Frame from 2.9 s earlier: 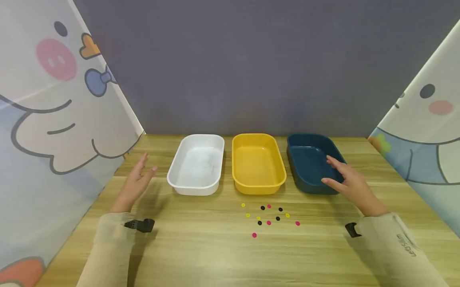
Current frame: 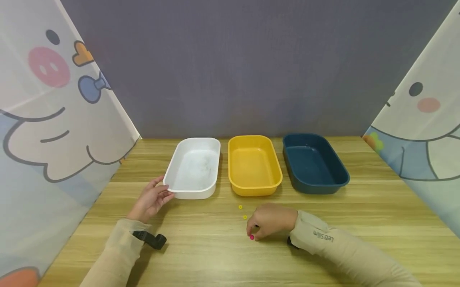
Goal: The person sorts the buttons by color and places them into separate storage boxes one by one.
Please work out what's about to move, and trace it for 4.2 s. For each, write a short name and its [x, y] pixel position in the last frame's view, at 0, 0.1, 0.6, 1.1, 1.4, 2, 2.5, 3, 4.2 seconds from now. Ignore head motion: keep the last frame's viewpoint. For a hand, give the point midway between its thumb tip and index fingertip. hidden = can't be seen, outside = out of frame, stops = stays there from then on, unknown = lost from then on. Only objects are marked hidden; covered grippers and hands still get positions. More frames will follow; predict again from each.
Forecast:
small pink button: [252, 237] [252, 237] [251, 236] [251, 236] [251, 236] [251, 233] [246, 214] [240, 194] [210, 168]
right hand: [253, 244] [253, 244] [254, 241] [254, 243] [254, 243] [256, 240] [250, 221] [241, 199] [209, 171]

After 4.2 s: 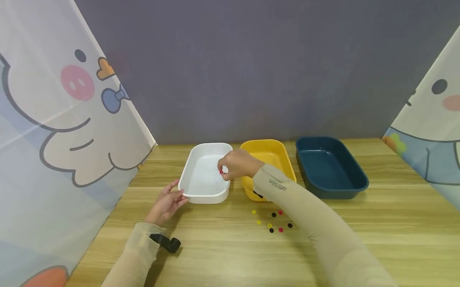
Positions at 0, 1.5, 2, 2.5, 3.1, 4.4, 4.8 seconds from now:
small pink button: [221, 172] [206, 160] [204, 164] [208, 180] stops
right hand: [221, 175] [204, 164] [203, 168] [203, 175] [220, 189] [272, 230] [280, 232]

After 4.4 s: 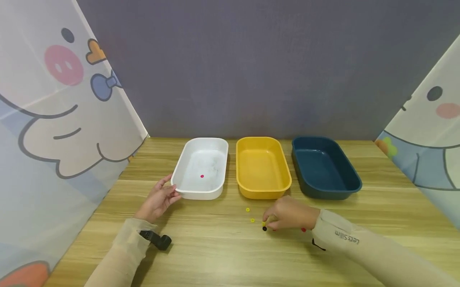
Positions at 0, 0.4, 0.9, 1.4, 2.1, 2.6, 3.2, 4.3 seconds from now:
small pink button: [274, 228] [274, 228] [274, 228] [274, 229] [273, 228] [274, 228] [273, 229] [270, 188]
right hand: [267, 229] [275, 231] [278, 232] [276, 234] [277, 234] [277, 234] [278, 232] [272, 193]

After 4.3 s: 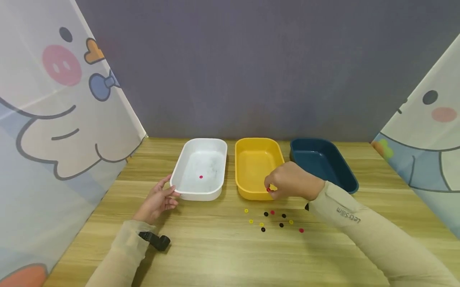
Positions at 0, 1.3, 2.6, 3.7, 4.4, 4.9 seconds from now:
small pink button: [269, 190] [231, 168] [208, 157] [207, 172] stops
right hand: [271, 194] [233, 172] [208, 160] [202, 163] [229, 179] [248, 188]

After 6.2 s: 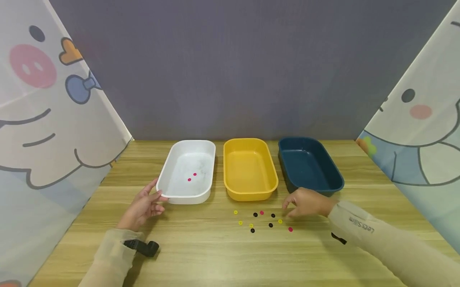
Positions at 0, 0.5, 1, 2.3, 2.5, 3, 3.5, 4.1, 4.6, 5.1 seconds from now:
small pink button: [290, 230] [290, 230] [290, 230] [285, 220] [281, 208] [267, 189] [250, 177] [226, 168] [211, 158] [203, 150]
right hand: [288, 219] [293, 233] [292, 235] [290, 225] [284, 211] [270, 192] [254, 181] [227, 169] [212, 159] [203, 151]

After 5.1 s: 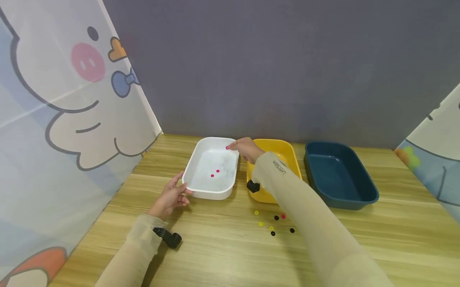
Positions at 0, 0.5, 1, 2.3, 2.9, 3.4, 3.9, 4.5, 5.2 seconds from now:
small pink button: [227, 147] [219, 151] [212, 160] [213, 174] stops
right hand: [227, 148] [221, 152] [216, 159] [223, 169] [248, 197] [272, 208] [288, 218] [284, 221] [282, 223]

